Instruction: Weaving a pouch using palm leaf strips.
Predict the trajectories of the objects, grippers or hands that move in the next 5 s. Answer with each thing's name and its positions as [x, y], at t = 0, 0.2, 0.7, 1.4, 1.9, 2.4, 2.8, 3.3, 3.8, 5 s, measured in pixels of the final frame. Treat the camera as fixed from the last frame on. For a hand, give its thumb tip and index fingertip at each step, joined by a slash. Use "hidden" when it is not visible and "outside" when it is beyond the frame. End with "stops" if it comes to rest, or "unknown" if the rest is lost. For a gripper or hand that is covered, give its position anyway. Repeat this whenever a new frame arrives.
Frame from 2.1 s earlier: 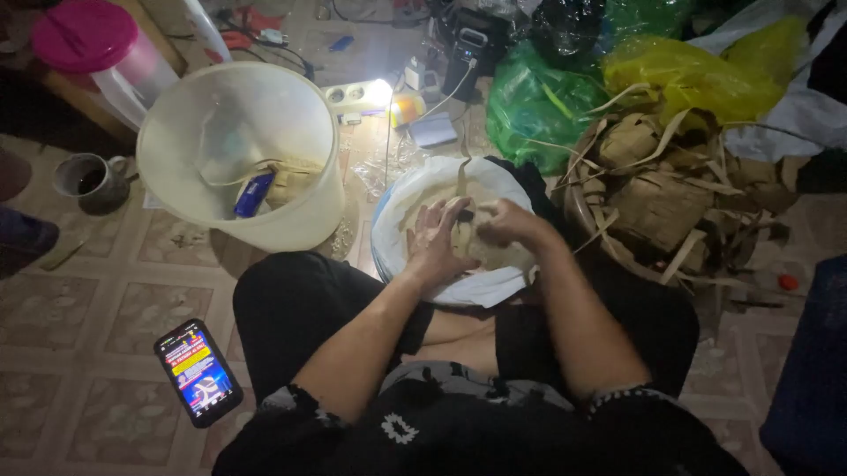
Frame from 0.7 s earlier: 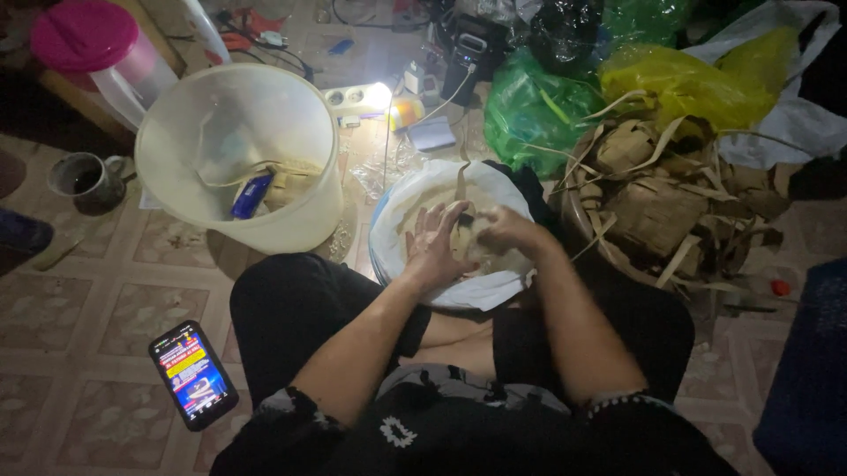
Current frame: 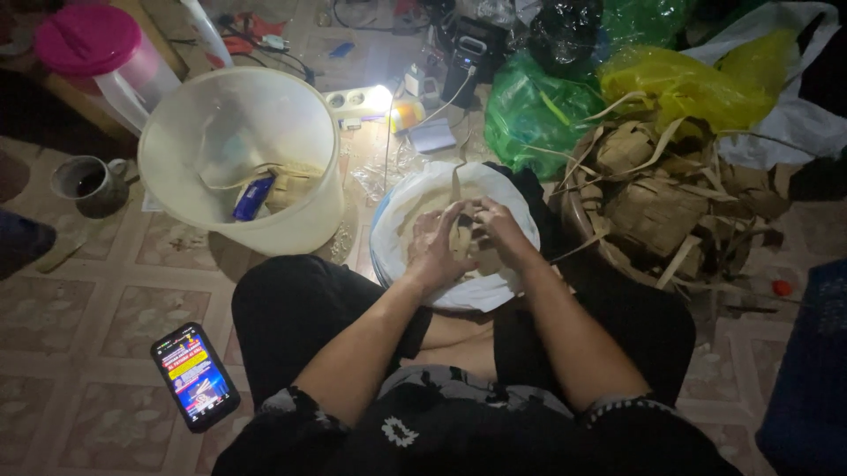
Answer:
left hand: [479, 264]/[463, 203] [473, 257]/[455, 201] [468, 250]/[469, 206] [474, 253]/[463, 195] stops
right hand: [477, 215]/[468, 200] [466, 215]/[453, 196] [471, 217]/[466, 210] [474, 224]/[476, 213] [466, 209]/[461, 206] [456, 232]/[461, 228] [478, 214]/[476, 210] [509, 168]/[499, 186] [460, 221]/[454, 218] [508, 169]/[498, 183]

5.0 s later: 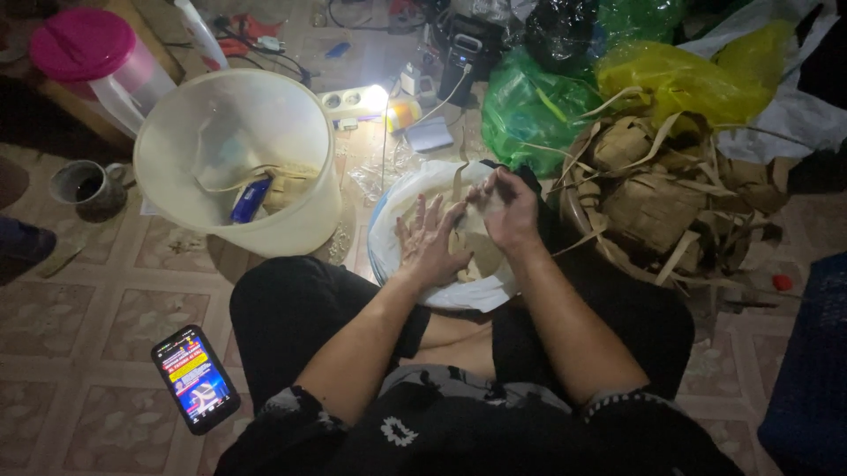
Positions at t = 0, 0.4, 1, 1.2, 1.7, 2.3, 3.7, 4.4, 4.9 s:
right hand: [503, 170]/[493, 184] [494, 259]/[501, 257] [475, 221]/[478, 210] [503, 172]/[497, 174] [504, 166]/[494, 183] [468, 255]/[461, 256] [481, 199]/[475, 201] [469, 244]/[468, 239] [505, 175]/[499, 182]

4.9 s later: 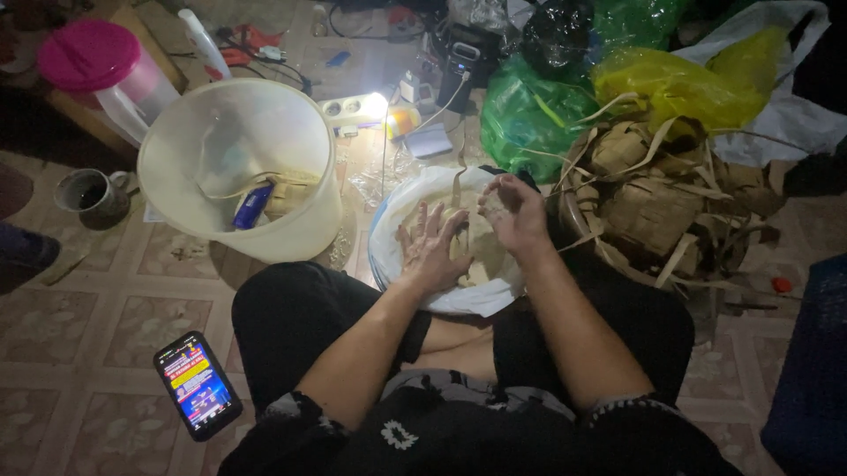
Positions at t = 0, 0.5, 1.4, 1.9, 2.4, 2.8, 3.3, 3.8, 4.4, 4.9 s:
right hand: [505, 180]/[500, 187] [488, 184]/[481, 194] [458, 275]/[458, 265] [482, 224]/[475, 222] [487, 218]/[477, 214] [466, 269]/[465, 270] [483, 215]/[482, 211] [500, 180]/[495, 187] [463, 239]/[459, 238] [463, 246]/[466, 245]

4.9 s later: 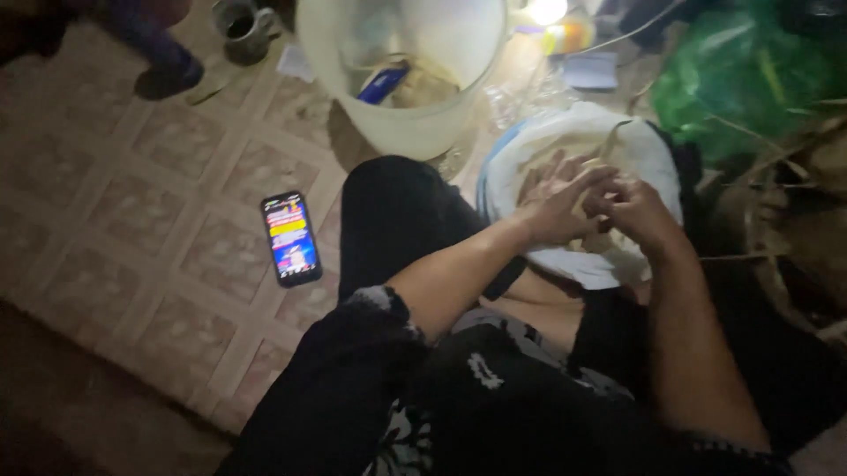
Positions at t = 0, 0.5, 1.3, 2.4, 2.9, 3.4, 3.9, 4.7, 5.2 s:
woven palm leaf pouch: [590, 212] [588, 201] [587, 199] [588, 199] [590, 197] [587, 195] [584, 190] [585, 193] [588, 197]
left hand: [602, 227]/[613, 168] [602, 204]/[614, 167] [599, 221]/[614, 167] [599, 219]/[612, 162] [595, 222]/[617, 164] [596, 223]/[613, 160] [595, 221]/[606, 146] [598, 221]/[617, 154] [602, 225]/[615, 156]
right hand: [589, 199]/[591, 200] [623, 187]/[615, 185] [702, 151]/[693, 146] [586, 211]/[602, 194] [699, 132]/[676, 142] [606, 191]/[593, 185] [606, 182]/[592, 178] [614, 181]/[605, 165] [577, 226]/[573, 216]

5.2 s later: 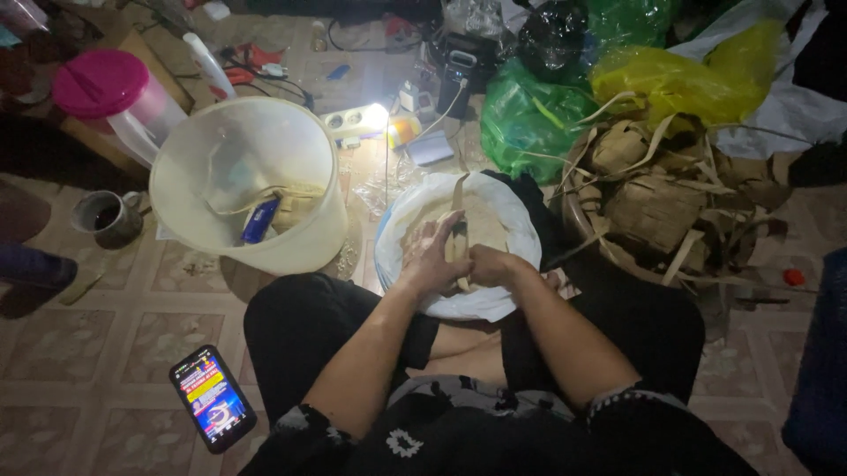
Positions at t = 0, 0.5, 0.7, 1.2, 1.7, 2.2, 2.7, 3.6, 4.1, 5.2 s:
woven palm leaf pouch: [455, 249] [455, 250] [455, 250] [456, 250] [455, 249] [456, 248] [457, 249] [456, 248] [451, 246] [459, 226]
left hand: [475, 267]/[460, 211] [473, 267]/[459, 215] [474, 267]/[461, 214] [476, 269]/[464, 213] [472, 267]/[462, 214] [472, 267]/[460, 215] [475, 267]/[463, 215] [472, 268]/[459, 218] [462, 270]/[442, 211] [467, 234]/[427, 216]
right hand: [467, 272]/[463, 265] [509, 178]/[496, 185] [507, 179]/[495, 189] [455, 268]/[464, 260] [473, 249]/[471, 237] [502, 179]/[492, 187] [472, 270]/[472, 265] [479, 210]/[476, 202] [440, 259]/[450, 248] [464, 219]/[477, 213]

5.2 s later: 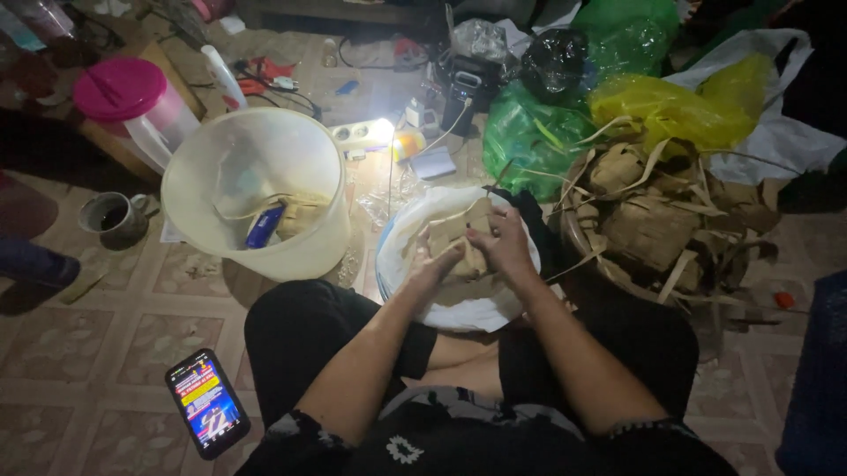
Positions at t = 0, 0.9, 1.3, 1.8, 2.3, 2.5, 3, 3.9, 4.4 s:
woven palm leaf pouch: [458, 241] [462, 241] [454, 237] [440, 233] [452, 241] [451, 239] [443, 233] [447, 239] [451, 236]
left hand: [466, 249]/[427, 229] [461, 245]/[432, 204] [486, 273]/[435, 206] [481, 266]/[417, 209] [485, 277]/[429, 209] [484, 275]/[427, 203] [482, 271]/[418, 194] [482, 270]/[433, 195] [474, 273]/[418, 196]
right hand: [464, 235]/[476, 229] [485, 225]/[475, 218] [490, 231]/[473, 234] [466, 236]/[454, 247] [473, 222]/[454, 226] [477, 229]/[457, 233] [468, 227]/[454, 201] [442, 254]/[445, 198] [449, 247]/[453, 209]

